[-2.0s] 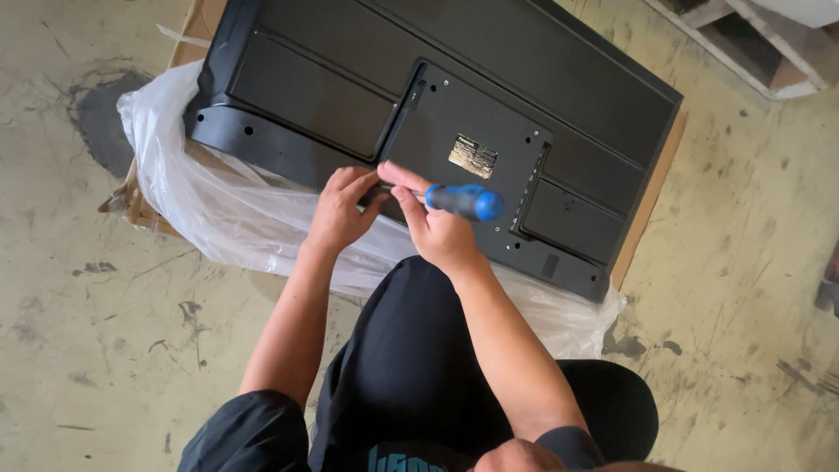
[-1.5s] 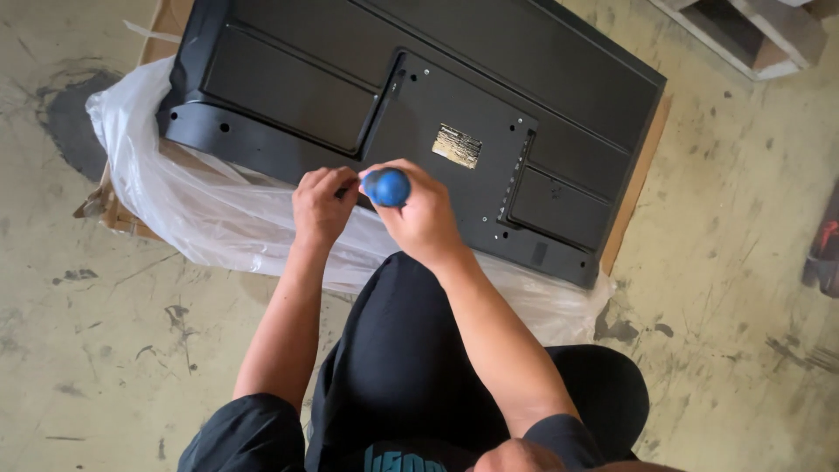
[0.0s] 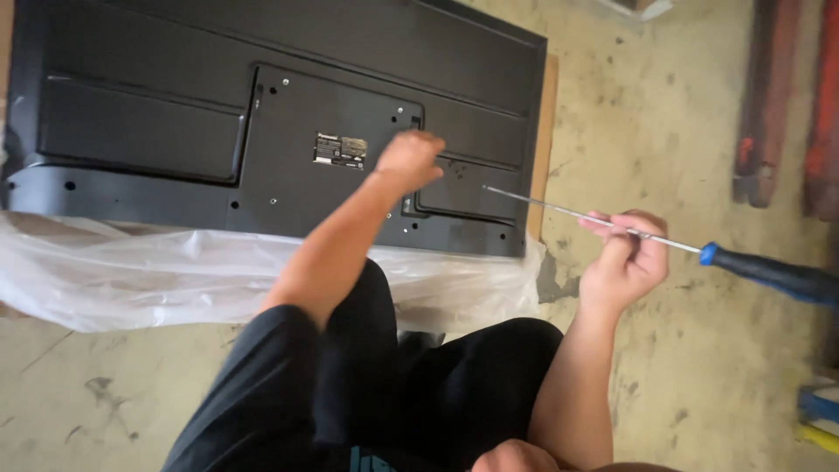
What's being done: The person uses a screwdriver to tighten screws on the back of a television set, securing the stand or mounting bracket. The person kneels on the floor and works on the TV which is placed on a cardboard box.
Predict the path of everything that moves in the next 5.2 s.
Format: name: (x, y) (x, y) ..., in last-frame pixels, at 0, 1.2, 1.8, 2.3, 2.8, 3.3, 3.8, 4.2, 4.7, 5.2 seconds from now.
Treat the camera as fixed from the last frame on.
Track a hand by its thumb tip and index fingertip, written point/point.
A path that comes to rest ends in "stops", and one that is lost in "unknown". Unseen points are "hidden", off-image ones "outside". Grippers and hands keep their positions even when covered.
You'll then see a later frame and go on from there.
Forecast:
blue-handled screwdriver: (714, 256) (97, 165) outside outside outside outside outside outside outside outside
left hand: (437, 171)/(439, 146) (65, 221)/(36, 186) (28, 242)/outside (75, 202)/(75, 196) (75, 205)/(73, 203) (80, 200)/(73, 204) (55, 204)/(56, 209) (46, 209)/(48, 209) (52, 207)/(53, 215) (64, 209)/(63, 217)
right hand: (621, 226)/(615, 223) (13, 187)/(13, 190) outside outside outside outside outside outside outside outside

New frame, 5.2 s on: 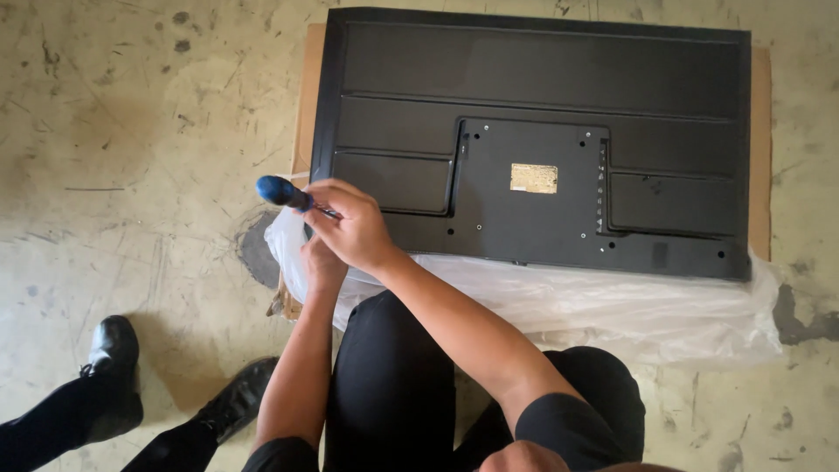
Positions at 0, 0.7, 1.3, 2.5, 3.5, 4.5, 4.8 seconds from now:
blue-handled screwdriver: (288, 195) (265, 196) (280, 197) (324, 189) (310, 199) outside outside
left hand: (352, 231)/(351, 237) (343, 229)/(341, 236) (344, 223)/(339, 222) (354, 215)/(348, 210) (350, 227)/(347, 234) (507, 201)/(498, 199) (646, 205)/(643, 196)
right hand: (289, 212)/(291, 199) (262, 217)/(271, 180) (299, 153)/(273, 189) (329, 209)/(342, 205) (333, 213)/(324, 214) (812, 207)/(806, 201) outside

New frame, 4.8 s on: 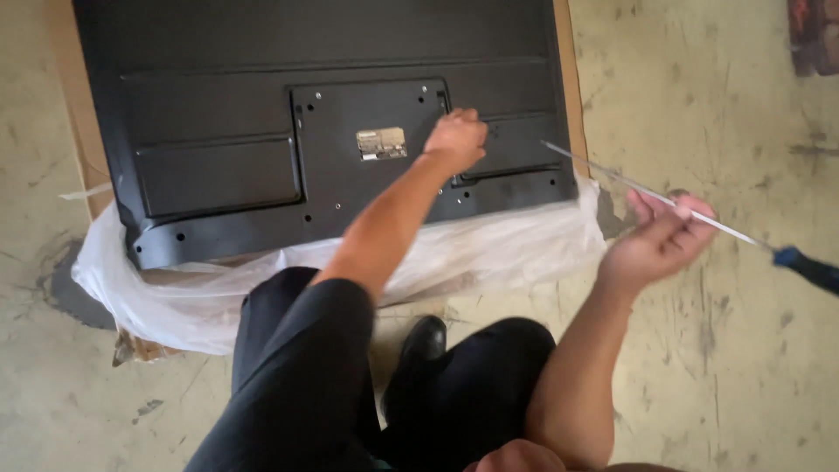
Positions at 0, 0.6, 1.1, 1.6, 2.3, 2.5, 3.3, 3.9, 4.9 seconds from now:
blue-handled screwdriver: (780, 254) (598, 196) (146, 230) (93, 230) (79, 262) (66, 284) outside outside outside
left hand: (478, 152)/(474, 143) (161, 276)/(162, 254) (153, 287)/(121, 273) (132, 287)/(115, 268) (137, 266)/(134, 256) (145, 266)/(144, 256) (133, 286)/(102, 267) (120, 278)/(117, 268) (126, 295)/(90, 276)
right hand: (684, 206)/(677, 200) (496, 178)/(492, 184) (95, 269)/(90, 273) (66, 270)/(64, 274) (45, 294)/(57, 292) (24, 308)/(14, 295) outside outside outside

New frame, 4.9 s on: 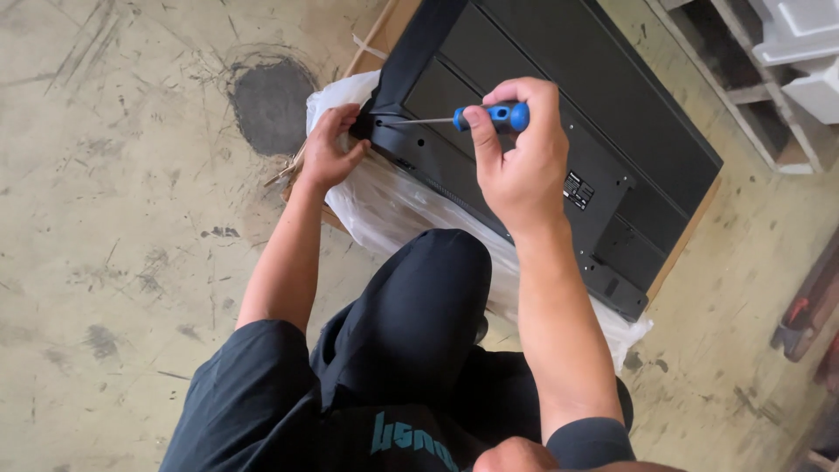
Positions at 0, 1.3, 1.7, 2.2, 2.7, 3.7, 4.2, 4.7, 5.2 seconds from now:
blue-handled screwdriver: (467, 118) (459, 105) (460, 105) (461, 100) (453, 104) (530, 118) (629, 160) outside (683, 236)
left hand: (365, 142)/(358, 107) (399, 130)/(404, 100) (414, 125)/(402, 119) (405, 124)/(416, 112) (418, 129)/(420, 97) (354, 126)/(365, 105) (425, 142)/(430, 136) (589, 211)/(589, 211) (619, 213)/(621, 211)
right hand: (473, 108)/(497, 101) (479, 98)/(463, 81) (444, 125)/(464, 72) (437, 107)/(415, 100) (418, 110)/(419, 107) (479, 110)/(477, 102) (574, 147)/(572, 138) (822, 322)/(813, 314) (680, 265)/(678, 256)

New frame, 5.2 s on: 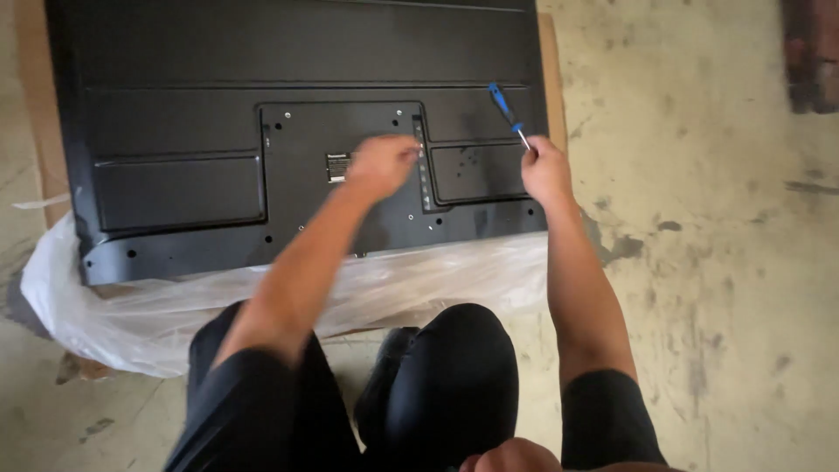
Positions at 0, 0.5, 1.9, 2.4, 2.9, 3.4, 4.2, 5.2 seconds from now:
blue-handled screwdriver: (511, 121) (505, 90) (543, 443) (551, 381) (523, 276) (478, 184) (554, 298) (485, 322)
left hand: (410, 158)/(414, 153) (188, 344)/(189, 332) outside outside outside (270, 350)/(253, 345) (247, 424)/(233, 377) (223, 273)/(217, 218)
right hand: (531, 151)/(525, 142) (521, 115)/(519, 113) outside (570, 409)/(574, 409) (535, 298)/(535, 297) (477, 221)/(475, 222) (552, 327)/(554, 324) (506, 304)/(510, 309)

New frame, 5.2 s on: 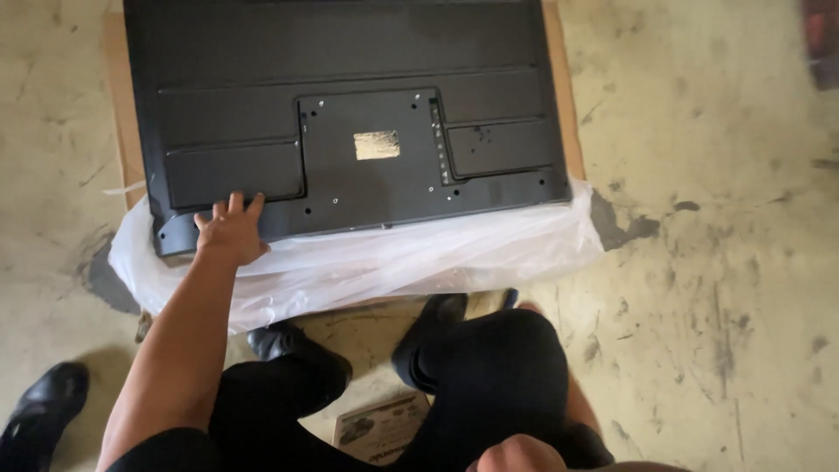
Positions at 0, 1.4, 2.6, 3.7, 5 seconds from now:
blue-handled screwdriver: (509, 300) (489, 311) stops
black flat-screen television: (361, 111) (361, 111) (344, 123) (332, 137) (328, 137)
left hand: (267, 247)/(261, 198) (261, 222)/(273, 201) (187, 279)/(141, 232) (190, 272)/(170, 220) (239, 259)/(223, 226)
right hand: (529, 280)/(533, 286) (453, 214)/(448, 182) (494, 216)/(485, 174) (510, 221)/(511, 183) (499, 215)/(504, 180)

